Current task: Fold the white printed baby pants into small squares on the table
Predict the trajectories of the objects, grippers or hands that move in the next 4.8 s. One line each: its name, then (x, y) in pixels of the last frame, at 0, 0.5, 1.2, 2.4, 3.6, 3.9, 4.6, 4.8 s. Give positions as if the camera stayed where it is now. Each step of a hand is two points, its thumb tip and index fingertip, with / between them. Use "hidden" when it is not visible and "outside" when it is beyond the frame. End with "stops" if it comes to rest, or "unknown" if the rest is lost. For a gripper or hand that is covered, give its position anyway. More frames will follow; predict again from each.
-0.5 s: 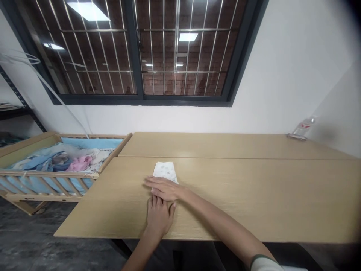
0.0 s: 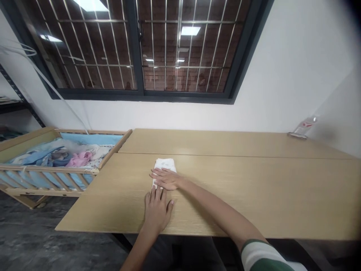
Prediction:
white printed baby pants: (165, 174) (165, 175) (165, 175) (169, 180) (172, 172) stops
left hand: (170, 199)/(165, 188) (170, 199)/(165, 186) (169, 199)/(165, 187) (156, 189)/(158, 190) (161, 164)/(162, 160) (173, 172)/(170, 161) (170, 172)/(164, 163) (169, 173)/(163, 162)
right hand: (155, 181)/(149, 174) (159, 169)/(156, 161) (159, 168)/(156, 160) (181, 186)/(179, 189) (182, 162)/(181, 160) (170, 170)/(169, 159) (171, 171)/(172, 161) (173, 170)/(176, 161)

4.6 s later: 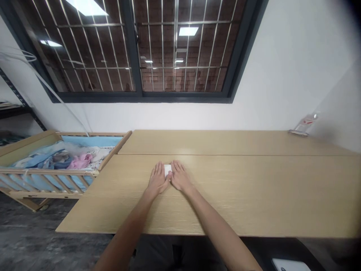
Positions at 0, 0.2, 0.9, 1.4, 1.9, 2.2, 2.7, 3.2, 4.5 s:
white printed baby pants: (168, 172) (169, 172) (169, 173) (171, 170) (173, 176) (175, 179) stops
left hand: (170, 173)/(164, 163) (169, 173)/(163, 163) (171, 182)/(168, 169) (162, 173)/(166, 169) (166, 172)/(164, 166) (169, 182)/(169, 174) (171, 183)/(170, 179) (182, 195)/(176, 181) (170, 186)/(165, 184)
right hand: (171, 171)/(172, 162) (173, 171)/(175, 162) (175, 181)/(172, 168) (178, 174)/(174, 167) (179, 165)/(186, 160) (178, 167)/(183, 162) (179, 168)/(181, 166) (177, 166)/(173, 159) (184, 159)/(184, 155)

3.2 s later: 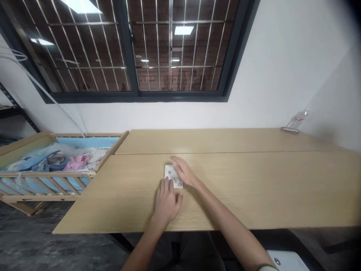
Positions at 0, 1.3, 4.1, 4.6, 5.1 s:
white printed baby pants: (174, 177) (173, 177) (99, 263) (71, 269) (130, 219)
left hand: (179, 193)/(173, 180) (167, 185)/(163, 182) unknown
right hand: (174, 165)/(170, 158) (181, 157)/(181, 154) (129, 259)/(123, 256) (106, 267)/(106, 257) (151, 201)/(147, 198)

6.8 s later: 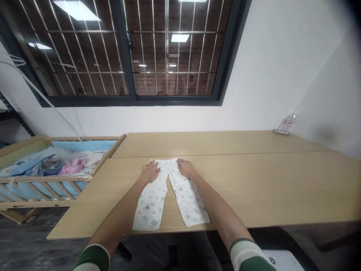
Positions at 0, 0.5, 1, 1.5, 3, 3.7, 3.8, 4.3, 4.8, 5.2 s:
white printed baby pants: (169, 186) (173, 187) (170, 187) (170, 187) (153, 194) (154, 188) (154, 188) (154, 191) stops
left hand: (159, 168)/(158, 162) (173, 176)/(171, 174) (209, 223)/(206, 220) (203, 212)/(203, 218) (136, 220)/(134, 234) (157, 238)/(155, 222) (158, 240)/(155, 227) (155, 242)/(158, 220) (157, 245)/(158, 221) (157, 246)/(158, 220)
right hand: (179, 165)/(176, 162) (181, 159)/(179, 157) (180, 158)/(180, 158) (179, 158)/(180, 158) (151, 158)/(153, 157) (136, 219)/(124, 206) (138, 227)/(124, 215) (144, 207)/(136, 194) (151, 171)/(148, 164) (152, 168)/(148, 161)

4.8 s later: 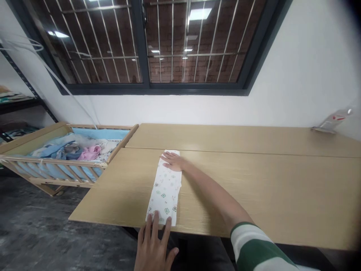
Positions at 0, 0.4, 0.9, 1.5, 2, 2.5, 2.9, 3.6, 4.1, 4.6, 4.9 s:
white printed baby pants: (166, 187) (167, 188) (166, 186) (169, 191) (173, 194) (172, 176) stops
left hand: (169, 241)/(171, 218) (169, 242)/(171, 218) (157, 226)/(159, 214) (147, 230)/(162, 226) (153, 230)/(164, 224) (162, 158)/(163, 160) (163, 158)/(164, 159) (176, 199)/(173, 191) (177, 199)/(172, 189) stops
right hand: (163, 164)/(161, 157) (164, 162)/(161, 154) (164, 211)/(159, 202) (182, 230)/(173, 225) (190, 228)/(182, 223) (178, 159)/(176, 159) (176, 159)/(174, 159) (154, 197)/(144, 185) (162, 183)/(155, 176) (167, 167)/(163, 158) (166, 165)/(163, 157)

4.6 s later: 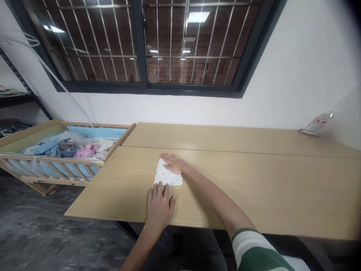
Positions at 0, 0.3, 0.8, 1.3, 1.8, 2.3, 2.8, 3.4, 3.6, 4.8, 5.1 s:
white printed baby pants: (168, 172) (168, 172) (168, 171) (169, 172) (174, 170) (174, 169) (172, 167) (172, 168) (171, 168) (176, 174) (177, 175)
left hand: (172, 195)/(168, 184) (171, 195)/(168, 184) (159, 187)/(162, 184) (156, 184)/(158, 185) (163, 164)/(164, 166) (163, 161)/(163, 161) (177, 169)/(175, 159) (171, 168)/(164, 157) (170, 169)/(166, 156) (171, 172)/(170, 164) (172, 179)/(173, 174)
right hand: (163, 165)/(160, 157) (163, 163)/(160, 156) (175, 185)/(173, 180) (181, 185)/(178, 186) (185, 166)/(183, 170) (184, 161)/(183, 159) (172, 171)/(170, 160) (176, 168)/(178, 158) (175, 170)/(178, 158) (182, 161)/(189, 158) (180, 164)/(185, 160)

